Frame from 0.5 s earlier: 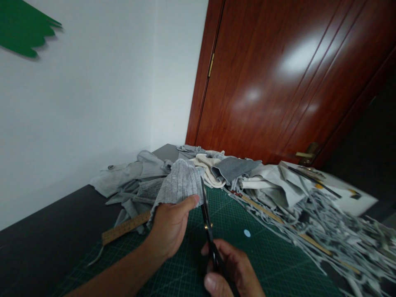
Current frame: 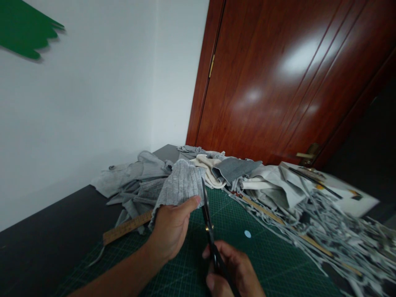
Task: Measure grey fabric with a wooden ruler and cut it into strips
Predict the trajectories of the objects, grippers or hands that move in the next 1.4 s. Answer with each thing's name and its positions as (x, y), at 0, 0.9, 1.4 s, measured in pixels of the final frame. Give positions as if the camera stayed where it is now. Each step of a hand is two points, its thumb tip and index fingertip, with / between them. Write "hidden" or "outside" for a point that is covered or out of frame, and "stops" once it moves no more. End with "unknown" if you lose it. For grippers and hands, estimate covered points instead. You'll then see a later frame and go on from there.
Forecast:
left hand: (203, 196)/(199, 185) (203, 195)/(197, 196) (202, 193)/(196, 183)

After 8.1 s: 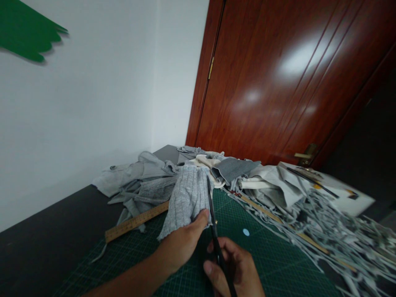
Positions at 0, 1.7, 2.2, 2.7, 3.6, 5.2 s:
black scissors: (214, 228) (216, 225) (216, 225) (218, 224) (219, 224) (248, 212)
grey ribbed fabric piece: hidden (192, 203) (191, 203) (192, 205) (190, 203) (209, 216)
right hand: (203, 262)/(206, 258) (206, 255)/(208, 252) (203, 253)/(205, 254) (206, 255)/(207, 248) (210, 253)/(209, 247) (228, 228)/(236, 222)

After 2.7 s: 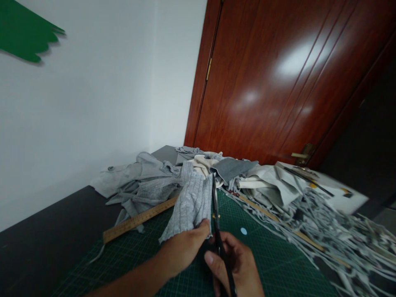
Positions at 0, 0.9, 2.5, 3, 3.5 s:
black scissors: (217, 224) (217, 223) (246, 211) (234, 217) (216, 226)
grey ribbed fabric piece: (191, 205) (188, 203) (207, 216) (201, 206) (182, 182)
left hand: (205, 240)/(210, 231) (205, 229)/(208, 232) (212, 233)/(207, 236) (212, 213)/(213, 205) (192, 185)/(187, 170)
right hand: (205, 254)/(206, 247) (209, 252)/(207, 247) (226, 227)/(234, 221) (215, 236)/(223, 228) (217, 262)/(206, 251)

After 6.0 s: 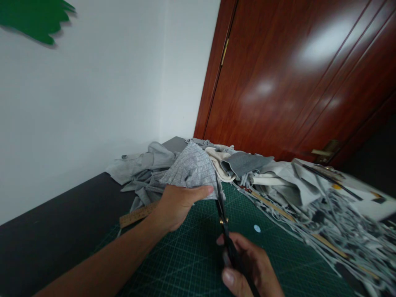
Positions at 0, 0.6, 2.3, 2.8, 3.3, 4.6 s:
grey ribbed fabric piece: (192, 171) (192, 171) (192, 173) (194, 175) (194, 177) (196, 178)
left hand: (217, 188)/(209, 177) (218, 188)/(210, 174) (215, 185)/(209, 168) (216, 190)/(209, 174) (216, 189)/(210, 178) (217, 190)/(209, 174)
right hand: (223, 276)/(217, 246) (220, 273)/(220, 250) (214, 265)/(217, 259) (216, 269)/(217, 252) (213, 263)/(218, 257) (212, 260)/(218, 256)

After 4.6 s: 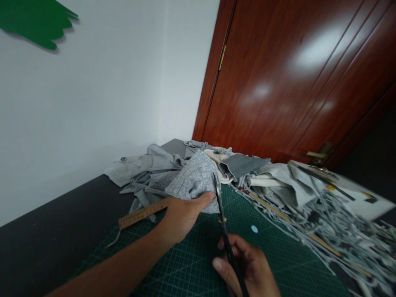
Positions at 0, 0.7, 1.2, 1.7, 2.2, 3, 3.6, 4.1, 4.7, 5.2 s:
left hand: (215, 191)/(208, 176) (217, 193)/(211, 176) (211, 180)/(204, 167) (217, 190)/(210, 173) (220, 196)/(215, 177) (216, 189)/(209, 171) (217, 193)/(207, 171) (220, 196)/(211, 176) (220, 196)/(212, 177) (222, 200)/(215, 180)
right hand: (211, 260)/(216, 256) (211, 264)/(216, 253) (212, 262)/(216, 254) (212, 262)/(216, 251) (216, 261)/(218, 248) (212, 257)/(217, 254) (214, 260)/(216, 251) stops

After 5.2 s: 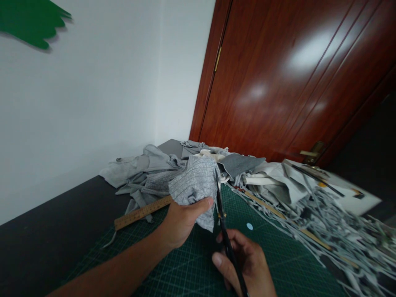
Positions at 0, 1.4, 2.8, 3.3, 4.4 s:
grey ribbed fabric piece: (195, 186) (195, 188) (195, 190) (198, 192) (203, 199)
left hand: (217, 198)/(210, 179) (214, 196)/(206, 177) (216, 195)/(212, 187) (220, 201)/(219, 186) (216, 215)/(218, 203)
right hand: (211, 254)/(215, 248) (211, 249)/(215, 246) (210, 247)/(216, 244) (213, 247)/(217, 241) (215, 237)/(219, 241)

